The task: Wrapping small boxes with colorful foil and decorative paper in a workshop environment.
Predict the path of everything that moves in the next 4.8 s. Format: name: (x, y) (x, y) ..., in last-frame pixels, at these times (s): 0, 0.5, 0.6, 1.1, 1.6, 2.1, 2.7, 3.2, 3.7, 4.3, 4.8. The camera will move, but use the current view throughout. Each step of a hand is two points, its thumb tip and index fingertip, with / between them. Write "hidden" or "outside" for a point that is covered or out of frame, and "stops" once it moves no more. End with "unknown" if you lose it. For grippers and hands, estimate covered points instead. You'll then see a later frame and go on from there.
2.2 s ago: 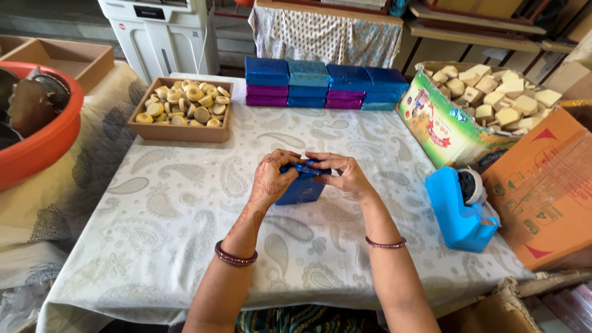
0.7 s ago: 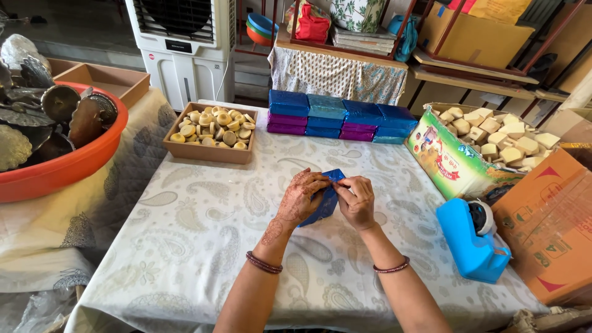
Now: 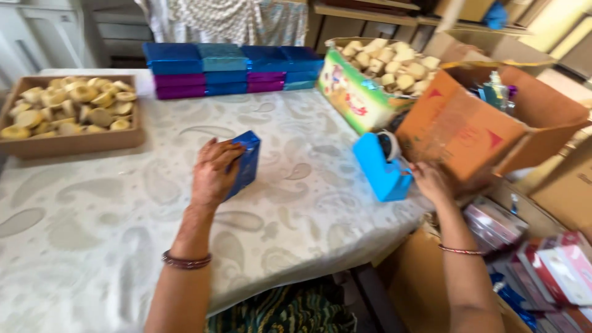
piece of clear tape: hidden hidden hidden hidden (404, 176) (295, 159) (249, 138) (250, 139) hidden hidden hidden
left hand: (237, 158)/(242, 148) (238, 155)/(240, 147) (238, 154)/(241, 147) (237, 154)/(240, 147) (236, 153)/(239, 146) (235, 158)/(236, 148) (238, 157)/(230, 140) (237, 158)/(237, 133) (238, 158)/(239, 132) (239, 158)/(241, 144) (235, 160)/(240, 144)
right hand: (411, 164)/(416, 166) (397, 164)/(398, 168) (402, 160)/(400, 161) (405, 169)/(413, 161) (404, 180)/(413, 173) (297, 156)/(302, 145) (251, 141)/(252, 127) (255, 145)/(256, 127) (249, 146)/(257, 126) (251, 158)/(255, 144) (250, 157)/(249, 153)

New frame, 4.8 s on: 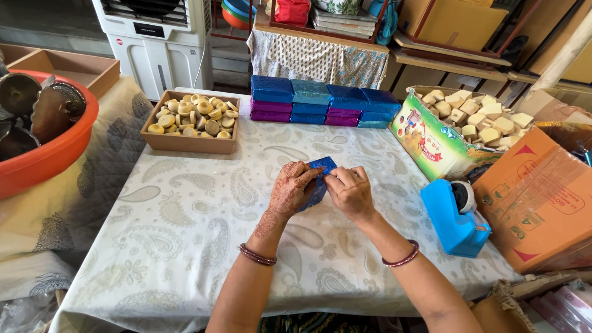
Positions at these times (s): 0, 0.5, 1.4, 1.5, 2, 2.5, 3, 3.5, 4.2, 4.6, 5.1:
blue foil-wrapped box: (316, 181) (321, 180) (334, 174) (328, 176) (335, 184) (322, 173) (327, 184) (320, 177) (309, 169) (308, 173) (303, 100)
left hand: (313, 182)/(321, 168) (316, 182)/(318, 172) (324, 183)/(311, 149) (318, 179)/(291, 144) (327, 188)/(310, 156) (296, 165)/(279, 153) (310, 173)/(300, 156) (309, 181)/(283, 169) (286, 170)/(268, 163) (288, 175)/(272, 168) (272, 178)/(266, 167)
right hand: (326, 182)/(326, 178) (319, 183)/(321, 180) (343, 182)/(347, 171) (339, 179)/(342, 168) (343, 171)/(352, 168) (336, 180)/(346, 159) (333, 178)/(335, 163) (328, 178)/(339, 166) (319, 188)/(323, 168) (321, 188)/(310, 176) (316, 125)/(313, 109)

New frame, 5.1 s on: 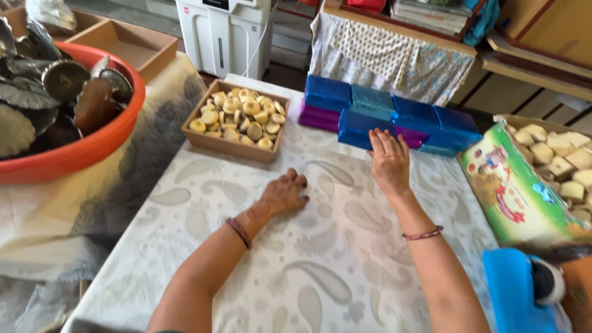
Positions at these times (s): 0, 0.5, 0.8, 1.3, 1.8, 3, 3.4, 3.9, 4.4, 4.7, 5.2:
blue foil-wrapped box: (364, 130) (329, 75) (324, 78) stops
faceted wooden block: hidden hidden hidden hidden hidden hidden hidden hidden (307, 216) (317, 220) (304, 201)
faceted wooden block: hidden hidden hidden hidden hidden hidden hidden hidden (341, 212) (362, 217) (362, 217)
left hand: (306, 200)/(302, 184) (311, 200)/(306, 185) (311, 201)/(305, 187) (312, 202)/(306, 188) (303, 199)/(299, 187) (296, 202)/(291, 189) (295, 202)/(289, 190) (301, 199)/(294, 188) (292, 175)/(288, 176) (320, 207)/(314, 184) (318, 215)/(306, 181)
right hand: (370, 150)/(371, 132) (342, 94)/(341, 77) (344, 98)/(340, 85) (374, 104)/(378, 88) (582, 198)/outside (554, 194)/(564, 201) (542, 204)/(550, 206) (526, 163)/(559, 165) (317, 227)/(324, 192) (538, 244)/(546, 239) (566, 261)/(565, 283)

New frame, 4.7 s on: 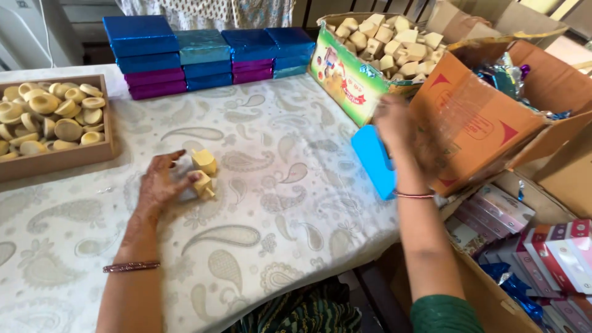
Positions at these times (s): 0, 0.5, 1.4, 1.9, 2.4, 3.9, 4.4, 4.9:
faceted wooden block: (203, 185) (179, 176) (179, 155) (192, 163) hidden (200, 168) (181, 147) (193, 165)
small white cloth: hidden (405, 145) (268, 148) (199, 151) (167, 153) (206, 162) (198, 159) (207, 158)
left hand: (197, 172)/(181, 153) (201, 180)/(170, 155) (190, 165)/(169, 141) (195, 169)/(190, 151) (171, 160)/(181, 147) (186, 146)/(196, 152) (167, 141)/(175, 142) (190, 146)/(185, 139)
right hand: (374, 109)/(378, 103) (398, 113)/(404, 129) (227, 135)/(216, 126) (198, 144)/(192, 138) (170, 184)/(157, 154) (204, 149)/(199, 145) (206, 159)/(198, 159) (196, 156)/(195, 147)

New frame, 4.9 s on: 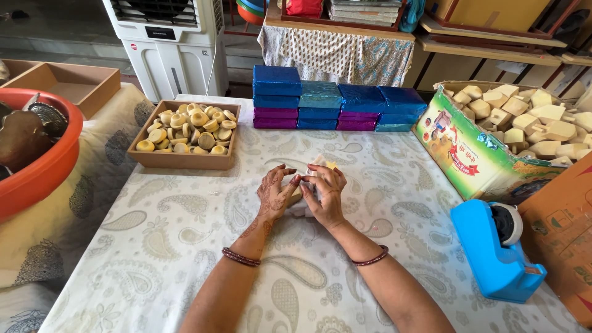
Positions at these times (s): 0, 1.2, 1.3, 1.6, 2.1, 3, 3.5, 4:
faceted wooden block: (294, 194) (291, 191) (292, 191) (295, 191) (285, 180) (284, 180) (284, 181) (307, 190)
small white cloth: (308, 192) (313, 196) (313, 196) (317, 192) (298, 194) (298, 177) (300, 182) (315, 209)
left hand: (298, 178)/(294, 171) (304, 183)/(297, 174) (308, 186)/(298, 175) (311, 196)/(299, 177) (291, 181)/(285, 172) (292, 179)/(297, 176) (273, 174)/(276, 172) (320, 201)/(305, 181)
right hand: (301, 188)/(303, 180) (310, 186)/(306, 183) (313, 184)/(309, 181) (357, 180)/(357, 180) (304, 191)/(306, 179) (301, 191)/(295, 172) (299, 193)/(294, 187) (318, 176)/(314, 177)

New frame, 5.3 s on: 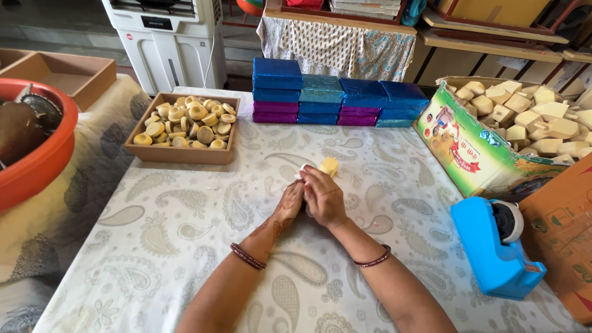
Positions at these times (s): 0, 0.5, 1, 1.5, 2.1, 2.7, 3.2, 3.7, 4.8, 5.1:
faceted wooden block: hidden (301, 178) (290, 181) (290, 169) (304, 174) (295, 167) (288, 162) (295, 171) (302, 174) (304, 170)
small white cloth: (303, 174) (317, 183) (305, 193) (308, 185) (309, 189) (297, 196) (288, 173) (309, 188) (307, 186) (316, 182)
left hand: (301, 182)/(308, 184) (310, 183)/(297, 165) (298, 191)/(284, 162) (296, 178)/(285, 162) (300, 174)/(302, 171) (286, 162)/(302, 169) (283, 162)/(293, 162) (286, 167)/(295, 162) (300, 177)/(305, 168) (302, 171)/(299, 163)
right hand: (301, 187)/(299, 173) (327, 163)/(323, 160) (311, 191)/(301, 190) (319, 173)/(312, 172) (312, 160)/(308, 164) (294, 169)/(295, 162) (284, 176)/(289, 167) (311, 160)/(313, 157) (308, 165)/(308, 160) (323, 162)/(314, 162)

